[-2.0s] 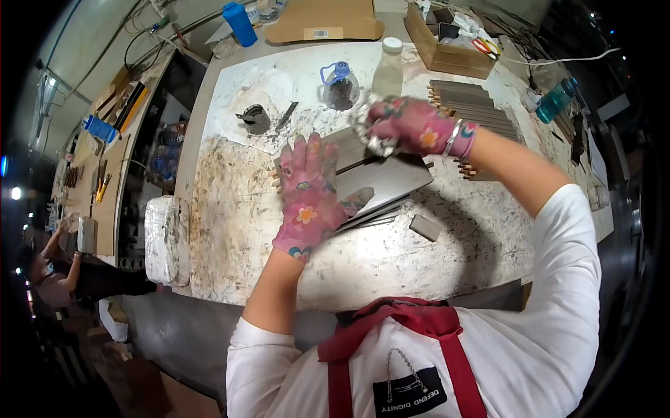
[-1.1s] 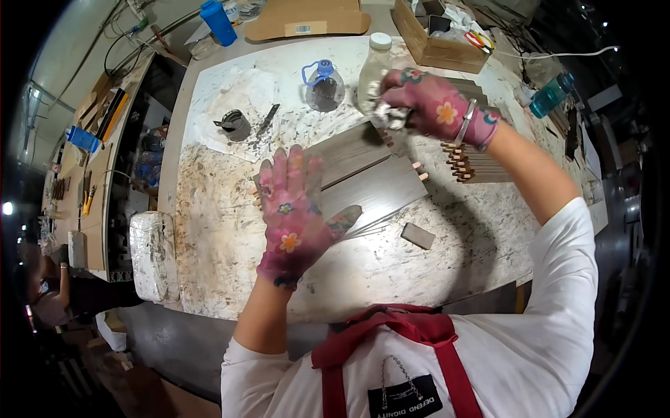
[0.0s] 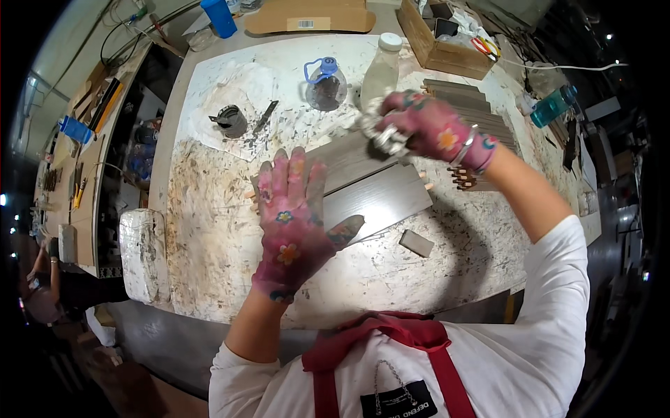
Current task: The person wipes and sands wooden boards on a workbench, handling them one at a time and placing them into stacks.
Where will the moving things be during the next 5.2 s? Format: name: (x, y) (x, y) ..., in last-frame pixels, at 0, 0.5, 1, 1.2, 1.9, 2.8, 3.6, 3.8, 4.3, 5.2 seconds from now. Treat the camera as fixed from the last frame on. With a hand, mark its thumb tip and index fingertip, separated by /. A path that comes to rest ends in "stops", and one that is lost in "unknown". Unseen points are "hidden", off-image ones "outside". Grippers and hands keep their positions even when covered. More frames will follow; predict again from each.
stained white rag: (383, 133) (446, 123) (294, 293) stops
small grey sanding block: (416, 243) (416, 243) (416, 243) (416, 243) (416, 243) (469, 234) (532, 228) (520, 203) (533, 241) (503, 201)
grey wooden board with dowels: (484, 186) (484, 186) (484, 186) (484, 186) (484, 186) (484, 186) (489, 202) (483, 221) (487, 224) (448, 213)
left hand: (357, 220)/(317, 167) (357, 221)/(323, 168) (256, 219)/(218, 180) (232, 246)/(210, 208) (301, 221)/(251, 175) (418, 261)/(425, 215) (480, 222)/(484, 193) (470, 241)/(479, 212) (478, 251)/(487, 226) (492, 238)/(491, 218)
right hand: (399, 140)/(383, 129) (459, 138)/(451, 126) (339, 330)/(310, 298) (427, 246)/(426, 203) (431, 152)/(425, 124) (477, 228)/(465, 218) (532, 223)/(527, 211) (513, 209)/(517, 193) (533, 243)/(528, 231) (504, 200)/(491, 192)

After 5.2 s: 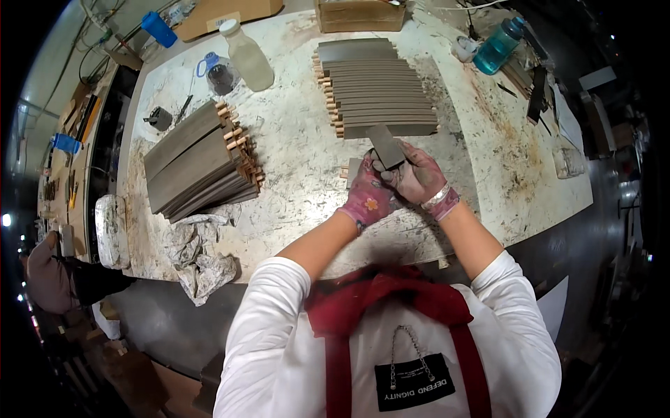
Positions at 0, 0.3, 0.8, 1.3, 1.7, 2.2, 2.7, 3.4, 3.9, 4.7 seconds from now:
small grey sanding block: (386, 147) (350, 146) (116, 123) (125, 117) (131, 116) (136, 112) (137, 117) (138, 117) (124, 114) (276, 89)
grey wooden board with dowels: (357, 172) (377, 187) (387, 189) stops
flat metal scraper blade: (153, 119) (153, 119) (153, 119) (153, 117) (143, 118) (139, 119) (145, 116) (151, 115) (146, 123) (155, 116)
left hand: (405, 196)/(405, 174) (349, 226)/(351, 204) (101, 161)/(104, 153) (168, 115)/(165, 115) (148, 117)/(147, 117) (141, 121)/(141, 122) (153, 127)/(156, 129) (156, 130)/(158, 124) (149, 129)/(148, 127) (115, 147)/(111, 133)
right hand: (399, 148)/(380, 140) (370, 169)/(365, 133) (181, 100)/(167, 84) (175, 96)/(159, 95) (170, 98)/(157, 99) (170, 103)/(168, 96) (167, 96)/(165, 104) (170, 99)/(167, 105) (154, 106)/(154, 97) (361, 87)/(369, 75)

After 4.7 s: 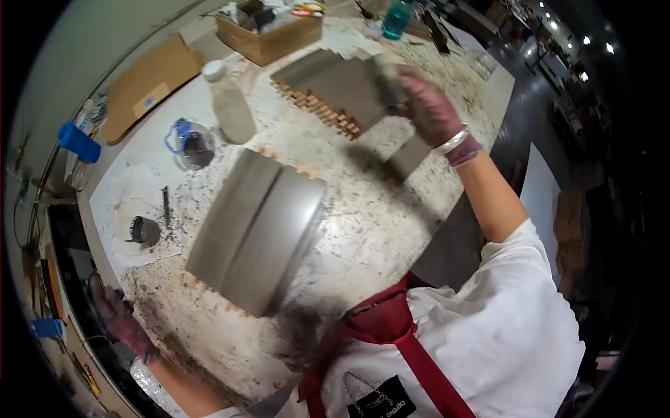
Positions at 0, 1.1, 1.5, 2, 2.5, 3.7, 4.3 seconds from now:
stained white rag: (306, 329) (306, 329) (306, 329) (306, 329) (306, 329) (275, 329) (374, 149)
small grey sanding block: (386, 83) (385, 155) (433, 126) (445, 152) (390, 188) (388, 147) (400, 127)
grey wooden board with dowels: (410, 156) (404, 154) (404, 154) (401, 157) (399, 157) (388, 166) (388, 166)
left hand: (111, 292)/(96, 279) (420, 198)/(407, 175) (421, 194)/(407, 173) (421, 191)/(407, 171) (434, 203)/(420, 181) (299, 338)/(276, 342) (378, 166)/(365, 162)
right hand: (400, 74)/(383, 67) (392, 160)/(384, 149) (435, 124)/(431, 117) (449, 152)/(444, 147) (403, 185)/(388, 187) (397, 149)/(385, 140) (408, 131)/(395, 128)

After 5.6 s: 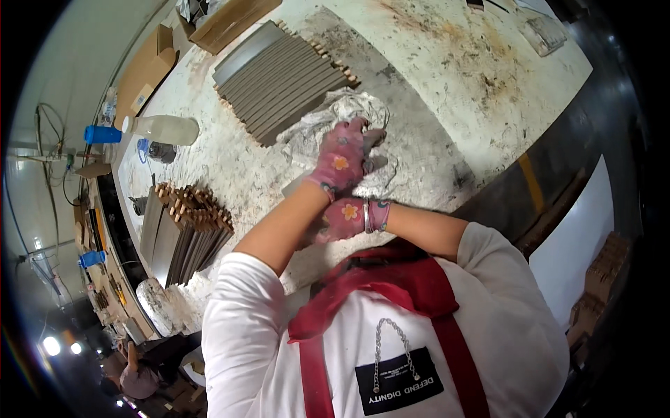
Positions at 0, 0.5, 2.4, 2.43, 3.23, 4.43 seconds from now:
stained white rag: (335, 123) (314, 127) (265, 144) (265, 144) (265, 144) (286, 205)
small grey sanding block: (294, 190) (306, 227) (330, 243) (333, 240) (309, 249) (335, 154)
grey wooden board with dowels: (343, 161) (343, 161) (354, 191) (356, 192) (359, 175) (334, 207)
left hand: (385, 158)/(382, 135) (295, 131)/(296, 99) (334, 192)/(340, 172) (334, 192)/(341, 172) (390, 234)/(387, 208) (296, 235)/(280, 229)
right hand: (314, 237)/(328, 230) (312, 235)/(302, 220) (340, 251)/(326, 246) (346, 244)/(333, 239) (324, 243)/(308, 245) (336, 157)/(335, 138)

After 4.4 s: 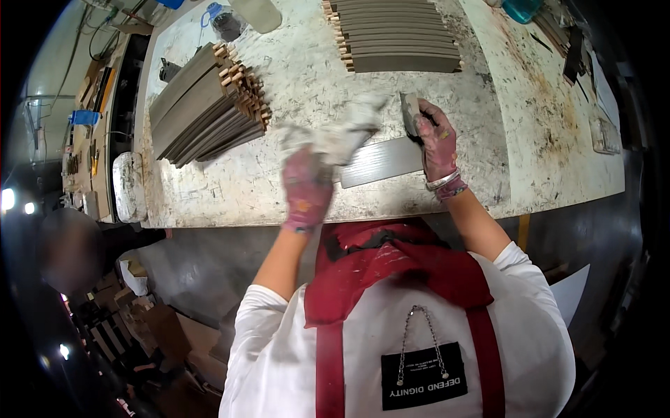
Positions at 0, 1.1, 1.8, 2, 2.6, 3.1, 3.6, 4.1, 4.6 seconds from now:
stained white rag: (335, 136) (333, 161) (211, 167) stops
small grey sanding block: (410, 114) (403, 116) (449, 117) (470, 127) (470, 117) (468, 119) (473, 130) (478, 123) (471, 114)
grey wooden board with dowels: (383, 161) (381, 161) (404, 156) (395, 155) (279, 118) (186, 110) stops
bunch of grey wooden boards: (405, 61) (405, 61) (405, 61) (405, 61) (405, 61) (405, 61) (406, 58) (415, 77) (416, 88)
left hand: (330, 169)/(317, 155) (336, 196)/(336, 179) (379, 191)/(376, 143) (376, 171)/(377, 141) (275, 152)/(252, 99) (249, 108)/(240, 68) (378, 97)/(379, 62) (393, 92)/(398, 63) (391, 107)/(388, 78)
right hand: (414, 117)/(414, 102) (405, 120)/(408, 103) (442, 138)/(458, 112) (468, 142)/(474, 122) (486, 123)/(479, 110) (471, 136)/(475, 113) (486, 136)/(480, 122) (481, 135)/(485, 119) (478, 124)/(474, 108)

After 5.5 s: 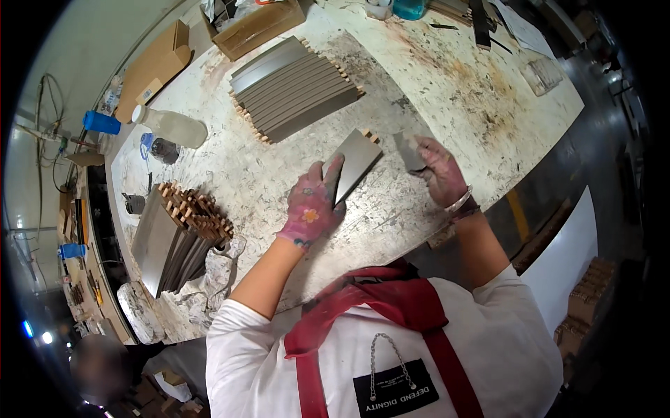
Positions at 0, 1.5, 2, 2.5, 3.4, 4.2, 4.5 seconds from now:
stained white rag: (209, 282) (209, 282) (209, 282) (209, 282) (209, 282) (306, 200) (283, 184)
small grey sanding block: (408, 153) (286, 219) (315, 188) (285, 190) (282, 143) (314, 133) (312, 138)
bunch of grey wooden boards: (349, 167) (353, 165) (333, 199) (330, 201) (325, 191) (344, 194) (329, 192)
left hand: (339, 203)/(338, 156) (378, 210)/(370, 176) (391, 211)/(387, 183) (393, 214)/(384, 186) (370, 186)/(364, 170) (310, 214)/(288, 201) (283, 189)/(265, 171)
right hand: (418, 150)/(406, 140) (301, 218)/(292, 211) (331, 185)/(317, 175) (302, 190)/(286, 188) (294, 147)/(286, 136) (328, 126)/(313, 120) (326, 132)/(311, 124)

